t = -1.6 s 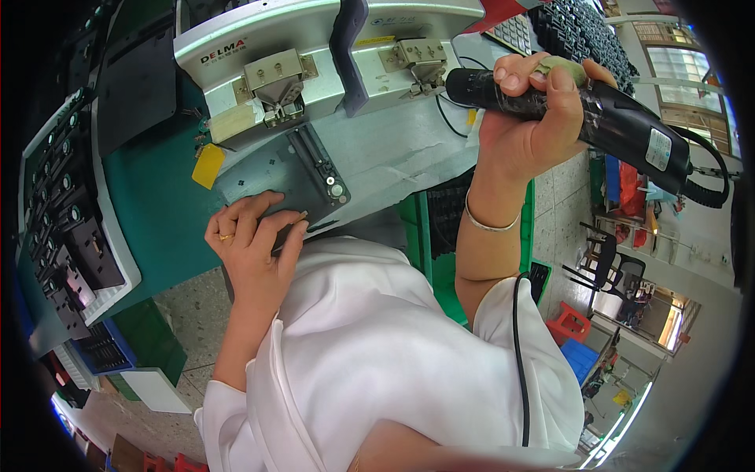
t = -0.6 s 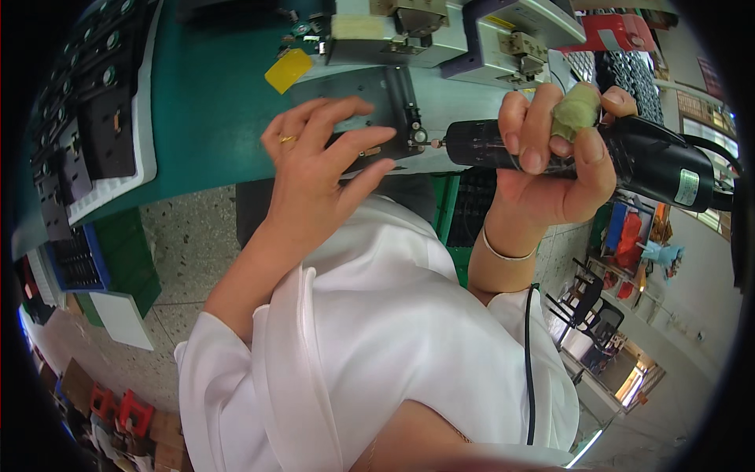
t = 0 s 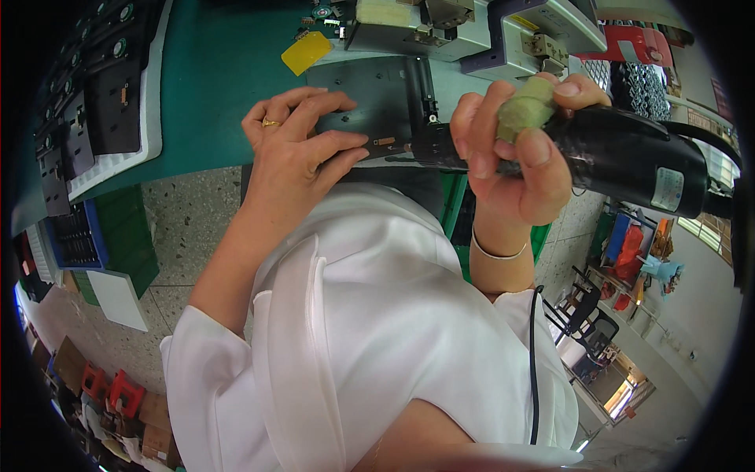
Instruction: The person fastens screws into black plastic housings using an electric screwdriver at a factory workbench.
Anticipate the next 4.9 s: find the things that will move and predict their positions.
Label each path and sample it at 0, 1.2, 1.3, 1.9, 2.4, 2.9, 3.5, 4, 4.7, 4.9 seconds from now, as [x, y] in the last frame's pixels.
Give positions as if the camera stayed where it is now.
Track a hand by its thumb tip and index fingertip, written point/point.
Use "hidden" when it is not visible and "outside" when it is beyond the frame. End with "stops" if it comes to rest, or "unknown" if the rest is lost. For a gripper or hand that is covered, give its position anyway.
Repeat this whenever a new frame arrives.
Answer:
black electric screwdriver: [578, 151] [522, 160] [521, 166] [527, 158] [526, 159] [513, 156] [500, 184] [581, 203] [602, 198] [594, 179]
black plastic housing: [369, 109] [366, 105] [366, 105] [367, 105] [368, 104] [368, 105] [367, 105] [383, 108] [388, 101] [373, 108]
left hand: [358, 157]/[357, 145] [362, 157]/[364, 148] [365, 158]/[368, 149] [368, 158]/[368, 148] [363, 158]/[366, 147] [362, 157]/[364, 148] [362, 156]/[363, 147] [372, 114]/[362, 105] [408, 129]/[402, 90] [355, 163]/[342, 80]
right hand: [537, 147]/[568, 75] [457, 158]/[510, 85] [467, 173]/[518, 92] [476, 152]/[549, 89] [451, 147]/[525, 85] [428, 147]/[501, 81] [396, 153]/[475, 116] [539, 174]/[579, 141] [597, 182]/[619, 160] [588, 166]/[609, 144]

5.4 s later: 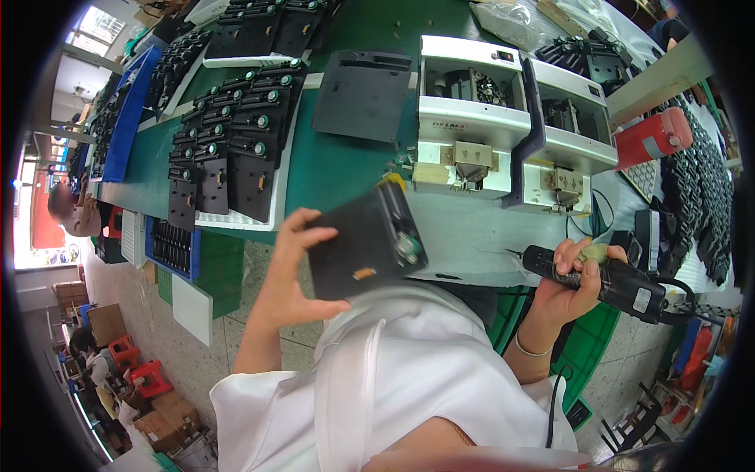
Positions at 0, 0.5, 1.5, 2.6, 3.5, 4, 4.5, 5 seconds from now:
black electric screwdriver: [596, 277] [545, 273] [531, 237] [552, 241] [579, 229] [575, 215] [596, 257] [592, 233]
black plastic housing: [363, 242] [300, 71] [346, 77] [356, 82] [348, 92] stops
black plastic housing: [182, 201] [182, 201] [182, 201] [182, 201] [196, 182] [175, 216] [323, 270] [431, 244]
left hand: [347, 308]/[331, 233] [303, 139]/[273, 87] [324, 50]/[322, 27] [365, 126]/[374, 70] [221, 195]/[179, 177] [207, 230]/[154, 212] [345, 309]/[298, 241] [420, 289]/[435, 226]
right hand: [590, 261]/[613, 243] [480, 274]/[517, 230] [460, 256]/[490, 156] [498, 245]/[525, 184] [565, 210]/[583, 170] [568, 199]/[584, 158] [588, 248]/[607, 209] [585, 207]/[611, 163]

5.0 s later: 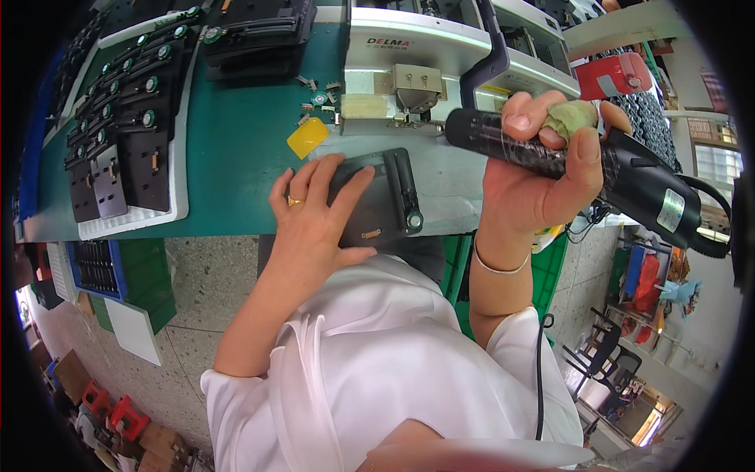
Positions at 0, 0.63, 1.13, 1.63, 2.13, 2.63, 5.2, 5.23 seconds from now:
black electric screwdriver: [590, 165] [570, 125] [580, 108] [548, 47] [554, 65] [543, 188] [557, 219] [552, 223]
black plastic housing: [368, 198] [363, 185] [362, 185] [361, 186] [365, 187] [355, 181] stops
left hand: [362, 253]/[370, 175] [358, 245]/[361, 175] [360, 243]/[362, 185] [360, 241]/[360, 185] [366, 241]/[362, 194] [395, 236]/[409, 214] [392, 222]/[403, 212] [391, 221]/[403, 212]
right hand: [584, 135]/[604, 89] [524, 78]/[557, 35] [552, 64]/[574, 20] [444, 14]/outside [441, 40]/outside [503, 185]/[523, 127] [523, 229]/[552, 164] [515, 231]/[545, 168]

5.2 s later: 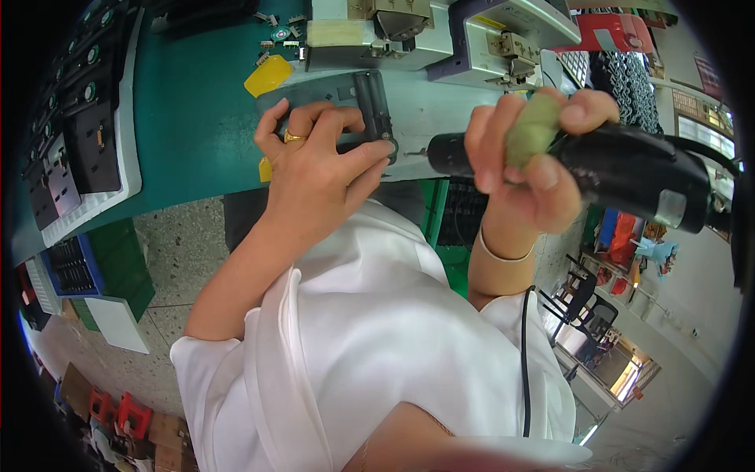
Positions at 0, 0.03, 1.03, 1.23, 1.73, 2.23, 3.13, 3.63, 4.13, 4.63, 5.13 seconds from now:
black electric screwdriver: [584, 169] [577, 172] [532, 208] [541, 203] [558, 135] [575, 182] [559, 194] [535, 190] [501, 172] [480, 179] [504, 195]
left hand: [371, 166]/[384, 154] [370, 165]/[384, 154] [368, 165]/[386, 152] [362, 169]/[379, 156] [377, 177]/[384, 153] [383, 157]/[383, 138] [362, 166]/[367, 153] [345, 174]/[349, 153] [333, 178]/[336, 168] [334, 175]/[333, 165] [337, 181]/[335, 169]
right hand: [543, 176]/[580, 106] [533, 178]/[571, 109] [449, 192]/[506, 151] [466, 188]/[523, 141] [521, 103]/[562, 83] [597, 184]/[645, 134] [568, 220]/[620, 153] [505, 195]/[549, 106] [408, 149]/[468, 96] [375, 175]/[443, 99] [414, 186]/[482, 131]

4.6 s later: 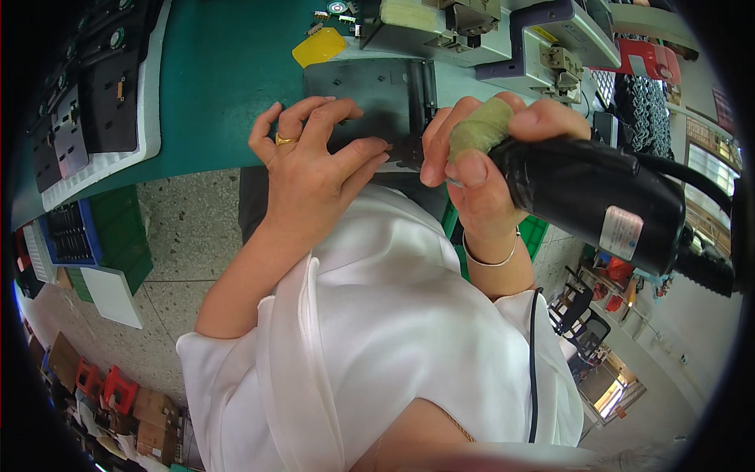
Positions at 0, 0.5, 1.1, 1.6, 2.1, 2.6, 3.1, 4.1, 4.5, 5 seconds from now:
black electric screwdriver: [549, 183] [557, 200] [658, 177] [659, 174] [679, 149] [675, 168] [636, 186] [580, 204] [552, 170] [530, 164]
black plastic housing: [369, 110] [367, 112] [376, 108] [378, 107] [376, 106] [379, 105] [398, 114] [376, 107] stops
left hand: [371, 161]/[373, 151] [373, 167]/[375, 155] [369, 161]/[374, 149] [372, 164]/[376, 151] [369, 161]/[372, 149] [370, 159]/[374, 143] [446, 151]/[443, 131] [373, 174]/[376, 156] [358, 176]/[354, 140] unknown
right hand: [451, 164]/[519, 103] [481, 180]/[545, 139] [653, 140]/[679, 143] [655, 136]/[680, 139] [658, 96]/[678, 90] [668, 137]/[694, 125] [634, 178]/[654, 140] [529, 215]/[604, 101] [495, 161]/[553, 78] [463, 147]/[516, 75]

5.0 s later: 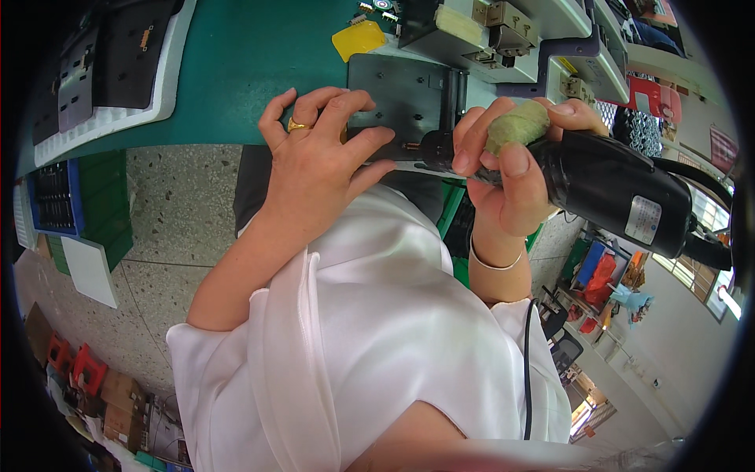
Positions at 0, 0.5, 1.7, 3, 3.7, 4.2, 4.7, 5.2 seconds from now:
black electric screwdriver: [564, 175] [538, 210] [624, 193] [596, 178] [603, 186] [662, 159] [662, 126] [659, 99]
black plastic housing: [401, 105] [399, 104] hidden outside outside stops
black plastic housing: [77, 90] [77, 90] [77, 90] [77, 90] [82, 69] [67, 78] [158, 77] [398, 113]
right hand: [508, 151]/[560, 96] [440, 169]/[522, 144] [623, 184]/[640, 154] [575, 160]/[593, 135] [602, 169]/[617, 147] [666, 137]/[686, 113] [646, 87]/[676, 68] [658, 61]/[676, 41]

